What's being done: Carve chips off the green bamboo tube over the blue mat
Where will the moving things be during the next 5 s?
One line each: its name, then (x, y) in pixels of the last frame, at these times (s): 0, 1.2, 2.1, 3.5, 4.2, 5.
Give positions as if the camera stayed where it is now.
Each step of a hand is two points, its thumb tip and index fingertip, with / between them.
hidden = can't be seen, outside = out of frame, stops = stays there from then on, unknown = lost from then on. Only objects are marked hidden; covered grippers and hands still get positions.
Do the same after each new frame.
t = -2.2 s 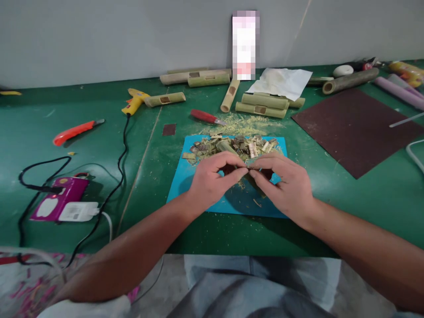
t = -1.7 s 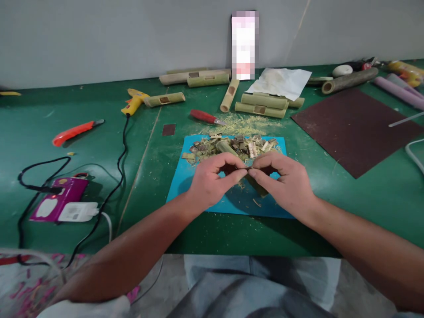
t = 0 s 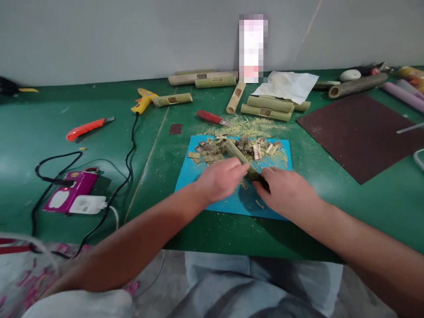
left hand: (238, 163)/(242, 159) (234, 153)/(235, 154) (243, 168)/(243, 167) (242, 169)/(245, 163) (239, 157)/(241, 154) (239, 161)/(241, 157)

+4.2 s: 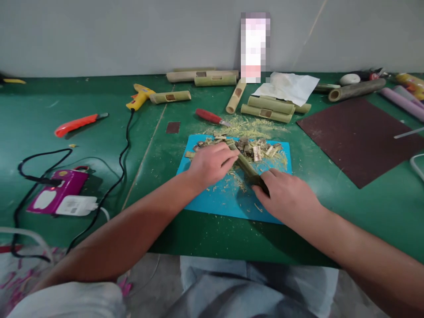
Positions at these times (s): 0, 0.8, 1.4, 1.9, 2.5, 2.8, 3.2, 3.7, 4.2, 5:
left hand: (238, 160)/(241, 157) (239, 164)/(240, 159) (236, 159)/(236, 159) (238, 163)/(238, 163) (237, 165)/(239, 162) (236, 162)/(237, 160) (237, 162)/(237, 163) (232, 163)/(235, 159) (237, 167)/(238, 163) (227, 156)/(232, 152)

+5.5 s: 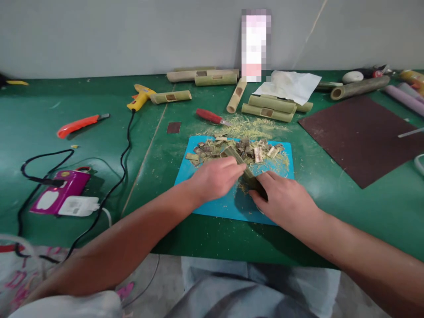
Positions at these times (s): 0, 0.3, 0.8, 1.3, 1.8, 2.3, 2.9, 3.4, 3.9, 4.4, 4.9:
left hand: (238, 168)/(242, 165) (237, 166)/(239, 163) (237, 166)/(239, 161) (234, 161)/(236, 158) (235, 163)/(240, 158) (235, 163)/(242, 157) (236, 162)/(240, 158) (234, 164)/(239, 159) (234, 161)/(237, 160) (233, 162)/(235, 161) (218, 145)/(223, 142)

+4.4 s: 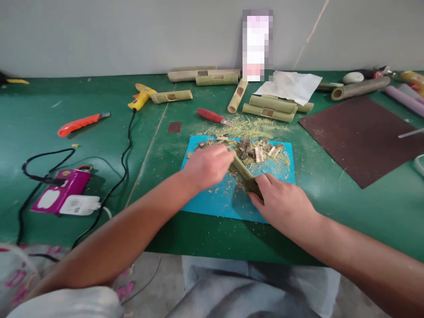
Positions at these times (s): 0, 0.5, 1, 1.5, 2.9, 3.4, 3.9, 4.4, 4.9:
left hand: (233, 162)/(235, 161) (218, 146)/(223, 142) (229, 156)/(230, 156) (231, 158)/(232, 158) (227, 152)/(229, 154) (231, 163)/(232, 166) (231, 162)/(231, 164) (228, 159)/(226, 165) (222, 151)/(226, 150)

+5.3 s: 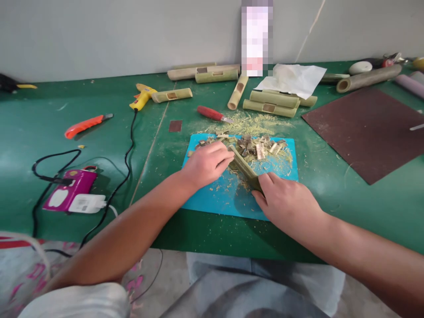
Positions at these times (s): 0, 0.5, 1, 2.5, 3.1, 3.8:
left hand: (229, 155)/(232, 155) (235, 162)/(235, 164) (237, 162)/(236, 165) (240, 164)/(235, 172) (237, 164)/(232, 172) (238, 163)/(232, 171)

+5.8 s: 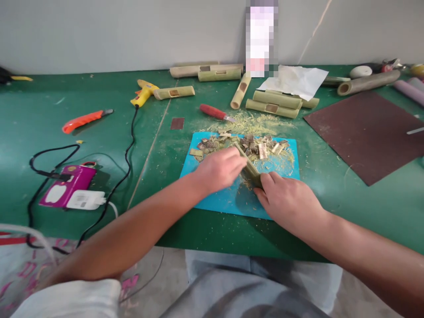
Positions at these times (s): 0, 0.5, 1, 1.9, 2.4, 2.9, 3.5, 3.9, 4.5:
green bamboo tube: (248, 167) (249, 167) (247, 166) (245, 164) (248, 165) (250, 170) (261, 182) stops
small folded piece of sandpaper: hidden hidden hidden hidden hidden (237, 145) (259, 164) (261, 163) (260, 168)
left hand: (243, 156)/(239, 161) (247, 162)/(242, 167) (246, 162)/(241, 167) (248, 165)/(244, 169) (248, 162)/(246, 165) (237, 142)/(236, 152) (256, 161)/(254, 170) (255, 167)/(255, 167) (258, 173)/(255, 170)
right hand: (261, 187)/(268, 187) (261, 187)/(267, 188) (260, 187)/(267, 187) (261, 187)/(267, 187) (262, 187)/(267, 188) (259, 186)/(270, 188) (262, 172)/(261, 165) (267, 166)/(265, 170) (264, 169)/(259, 170)

